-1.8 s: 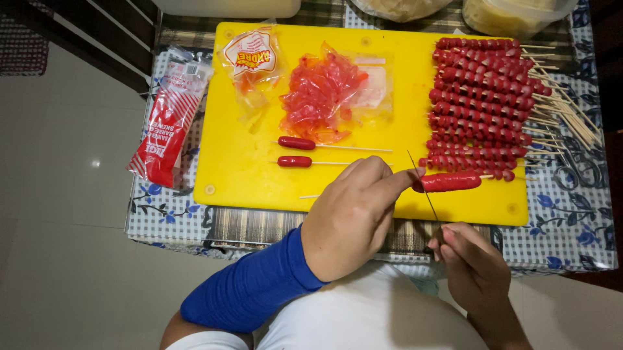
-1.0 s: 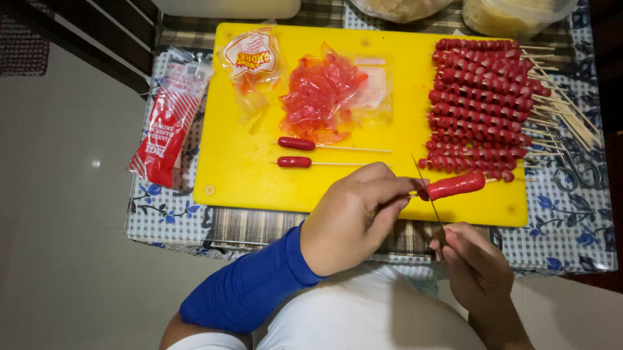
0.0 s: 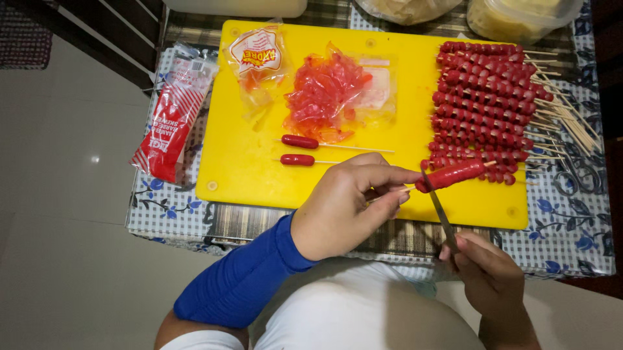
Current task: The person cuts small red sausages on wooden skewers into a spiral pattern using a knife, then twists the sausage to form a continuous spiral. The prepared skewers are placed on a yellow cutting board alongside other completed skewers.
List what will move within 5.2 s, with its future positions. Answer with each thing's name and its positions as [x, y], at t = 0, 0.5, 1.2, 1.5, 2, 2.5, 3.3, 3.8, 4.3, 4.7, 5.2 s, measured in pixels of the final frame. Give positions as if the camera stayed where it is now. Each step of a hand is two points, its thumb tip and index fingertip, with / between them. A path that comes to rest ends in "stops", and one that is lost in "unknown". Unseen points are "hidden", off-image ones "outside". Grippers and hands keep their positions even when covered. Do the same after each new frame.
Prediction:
spiral-cut red sausage on a skewer: [451, 175] [448, 178] [429, 172] [371, 124] [348, 114] [378, 140] [378, 159] [376, 165] [379, 166] stops
black-handled kitchen knife: [446, 226] [444, 222] [443, 223] [430, 207] [397, 178] [413, 161] stops
left hand: [400, 196]/[415, 180] [395, 196]/[410, 183] [380, 184]/[397, 168] [341, 154]/[347, 128] [345, 155]/[357, 136] [379, 176]/[382, 136] [372, 156]/[380, 136] [367, 148]/[382, 133] [374, 157]/[387, 147] stops
right hand: [459, 258]/[460, 238] [463, 257]/[461, 238] [471, 260]/[466, 241] [456, 247]/[449, 224] [402, 213]/[384, 189] [394, 227]/[386, 218] [397, 237]/[391, 226] [395, 240]/[387, 229] stops

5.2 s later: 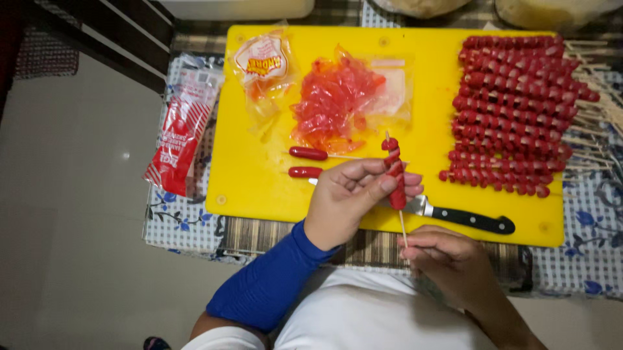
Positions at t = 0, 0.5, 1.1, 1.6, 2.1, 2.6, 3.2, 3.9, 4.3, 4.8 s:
spiral-cut red sausage on a skewer: [395, 177] [397, 176] [397, 179] [398, 176] [404, 174] [412, 172] [405, 175] [404, 174] [404, 174] [400, 171]
left hand: [388, 181]/[398, 167] [391, 189]/[401, 174] [390, 188]/[403, 177] [395, 200]/[406, 181] [398, 210]/[407, 192] [405, 220]/[414, 205] [396, 204]/[407, 188] [399, 218]/[412, 203] [402, 225]/[415, 213] [400, 233]/[414, 216]

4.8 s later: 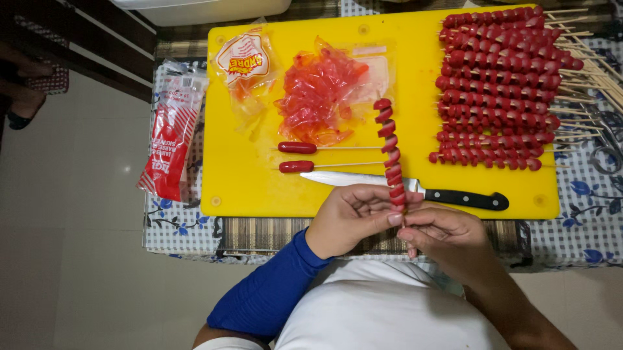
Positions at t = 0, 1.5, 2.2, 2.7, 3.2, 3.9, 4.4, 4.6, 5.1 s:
spiral-cut red sausage on a skewer: [391, 156] [407, 141] [391, 126] [398, 121] [395, 120] [483, 134] stops
left hand: [396, 216]/[408, 199] [363, 210]/[364, 170] [394, 174]/[402, 160] [399, 186]/[409, 170] [401, 192]/[405, 177] [314, 210]/[321, 158] [358, 209]/[434, 145] [352, 230]/[427, 196] [294, 242]/[335, 225]
right hand: [409, 237]/[403, 223] [437, 225]/[434, 210] [422, 213]/[417, 199] [421, 213]/[416, 199] [419, 213]/[416, 199] [567, 164]/[572, 151] [303, 305]/[271, 275] [249, 274]/[182, 299] [254, 275]/[166, 285]

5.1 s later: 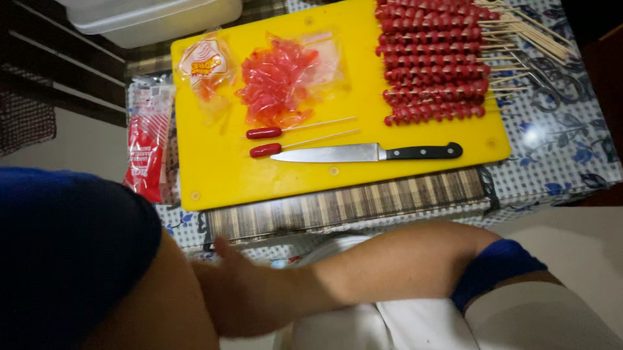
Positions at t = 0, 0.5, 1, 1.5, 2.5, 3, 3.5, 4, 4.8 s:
black-handled kitchen knife: [368, 153] [368, 153] [388, 150] [468, 155] [283, 187] [284, 185] [286, 189] [301, 170] [356, 166]
small red sausage on a skewer: [266, 151] [266, 151] [266, 151] [256, 143] [264, 205] [257, 202] [215, 187] [223, 169] [259, 151]
left hand: [201, 103]/[207, 49] [227, 131]/[234, 108] [278, 144]/[276, 129] [315, 149]/[314, 129] [250, 260]/[239, 261] [241, 253]/[232, 254] [223, 200]/[222, 181] [210, 234]/[216, 218] [260, 203]/[271, 176]
right hand: [229, 236]/[151, 270] [302, 245]/[280, 216] [414, 169]/[404, 147] [502, 186]/[488, 175] [312, 213]/[291, 188] [321, 217]/[290, 185] [312, 215]/[287, 182] [328, 194]/[308, 168] [390, 192]/[369, 168]

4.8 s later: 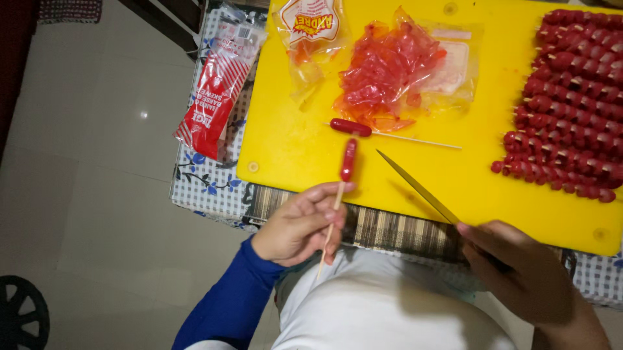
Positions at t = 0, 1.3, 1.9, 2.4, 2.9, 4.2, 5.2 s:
black-handled kitchen knife: [444, 212] [469, 226] [472, 232] [471, 229] [473, 229] [477, 237] [474, 231]
small red sausage on a skewer: [349, 160] [409, 171] [412, 174] [422, 186] [428, 189] [430, 200] [436, 193]
left hand: [329, 216]/[347, 189] [386, 181]/[398, 169] [387, 183]/[398, 172] [400, 195]/[413, 181] [405, 204]/[411, 176] [408, 210]/[415, 182] [417, 204]/[418, 185]
right hand: [470, 256]/[460, 223] [492, 266]/[484, 241] [492, 269]/[484, 247] [493, 266]/[486, 243] [493, 265]/[489, 242] [497, 269]/[493, 253] [490, 266]/[486, 245]

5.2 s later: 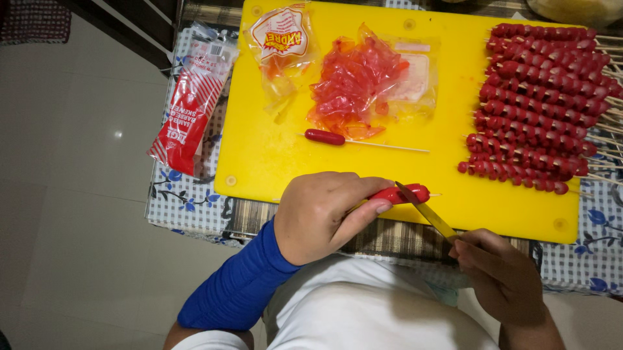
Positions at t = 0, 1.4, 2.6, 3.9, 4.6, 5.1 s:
small red sausage on a skewer: [400, 195] [407, 199] [418, 202] [418, 199] [414, 194] [413, 196]
left hand: [385, 207]/[386, 189] [379, 217]/[391, 184] [395, 216]/[400, 193] [397, 217]/[401, 192] [393, 203]/[393, 175] [393, 215]/[390, 178]

